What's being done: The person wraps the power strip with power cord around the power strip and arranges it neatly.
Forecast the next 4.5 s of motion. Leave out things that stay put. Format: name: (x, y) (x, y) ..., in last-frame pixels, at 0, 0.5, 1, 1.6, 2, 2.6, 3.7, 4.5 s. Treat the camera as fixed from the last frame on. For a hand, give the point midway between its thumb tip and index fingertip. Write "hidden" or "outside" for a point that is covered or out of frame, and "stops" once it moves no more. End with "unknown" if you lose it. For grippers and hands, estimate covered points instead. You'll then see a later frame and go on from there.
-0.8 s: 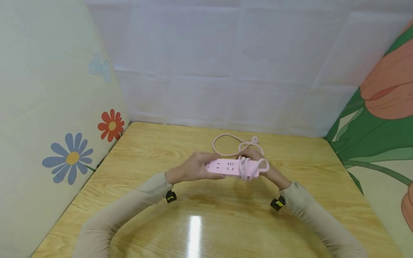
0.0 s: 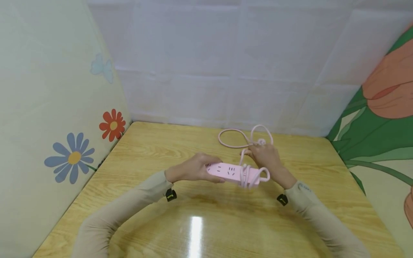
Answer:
pink power strip with cord: (234, 173) (233, 179) (234, 175) (231, 175) (233, 174) (233, 180) (227, 158) (224, 151)
left hand: (224, 178) (225, 181) (225, 178) (222, 178) (224, 178) (224, 182) (219, 164) (216, 158)
right hand: (251, 154) (251, 152) (256, 147) (259, 146) (263, 141) (259, 146) (257, 146) (248, 159)

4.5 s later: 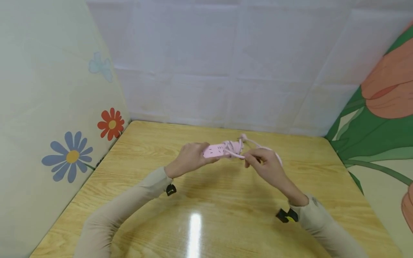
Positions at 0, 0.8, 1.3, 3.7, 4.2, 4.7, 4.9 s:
pink power strip with cord: (223, 150) (221, 143) (223, 144) (237, 168) (235, 174) (235, 180) (235, 179)
left hand: (215, 157) (216, 150) (217, 151) (228, 173) (226, 178) (226, 182) (226, 183)
right hand: (247, 159) (245, 171) (246, 177) (239, 162) (243, 160) (245, 151) (247, 149)

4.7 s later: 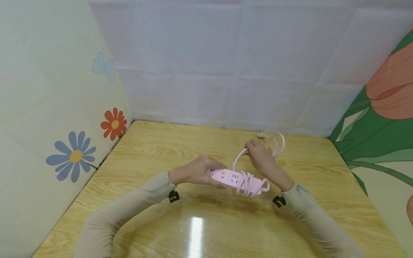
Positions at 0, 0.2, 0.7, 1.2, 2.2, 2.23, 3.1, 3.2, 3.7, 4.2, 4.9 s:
pink power strip with cord: (237, 181) (236, 180) (236, 181) (235, 181) (232, 169) (232, 169) (228, 159) (228, 158) (223, 151) (220, 147) (218, 141)
left hand: (228, 183) (227, 184) (226, 185) (226, 184) (223, 174) (223, 173) (220, 165) (220, 164) (215, 157) (213, 154) (212, 149)
right hand: (247, 152) (249, 150) (251, 146) (257, 139) (263, 136) (263, 137) (258, 140) (257, 140) (253, 147) (243, 151) (234, 165)

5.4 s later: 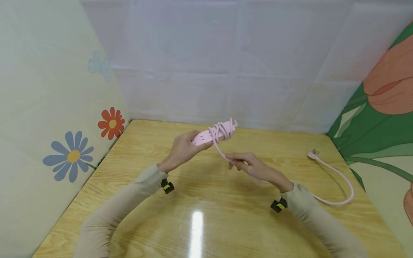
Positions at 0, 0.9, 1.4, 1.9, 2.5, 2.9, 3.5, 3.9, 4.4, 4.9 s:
pink power strip with cord: (214, 134) (223, 138) (227, 154) (231, 163) (232, 176) (233, 177) (230, 172) (226, 165) (217, 149) (217, 139)
left hand: (209, 142) (217, 147) (220, 160) (222, 169) (222, 180) (223, 181) (221, 176) (219, 171) (213, 157) (212, 148)

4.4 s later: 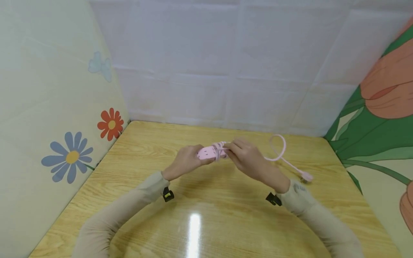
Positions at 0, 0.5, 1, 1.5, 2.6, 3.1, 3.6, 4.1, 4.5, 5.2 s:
pink power strip with cord: (216, 151) (215, 141) (210, 131) (209, 130) (215, 133) (226, 149) (235, 169) (233, 174) (238, 183) (236, 186)
left hand: (211, 159) (210, 150) (205, 142) (205, 139) (209, 143) (219, 158) (225, 174) (222, 179) (224, 186) (224, 187)
right hand: (225, 151) (220, 155) (223, 153) (221, 156) (231, 170) (233, 169) (236, 164) (237, 155) (241, 149) (244, 146)

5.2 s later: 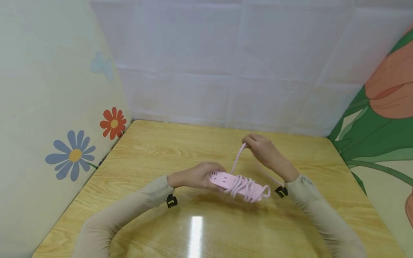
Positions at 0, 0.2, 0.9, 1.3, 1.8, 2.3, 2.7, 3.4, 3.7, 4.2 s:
pink power strip with cord: (237, 186) (235, 184) (228, 175) (225, 168) (223, 163) (218, 157) (214, 151) (214, 138) (216, 146) (216, 138)
left hand: (225, 186) (224, 184) (220, 177) (218, 172) (218, 168) (213, 163) (209, 157) (209, 146) (209, 152) (209, 144)
right hand: (245, 146) (246, 146) (242, 150) (239, 147) (239, 150) (234, 157) (227, 160) (226, 161) (223, 180) (224, 174)

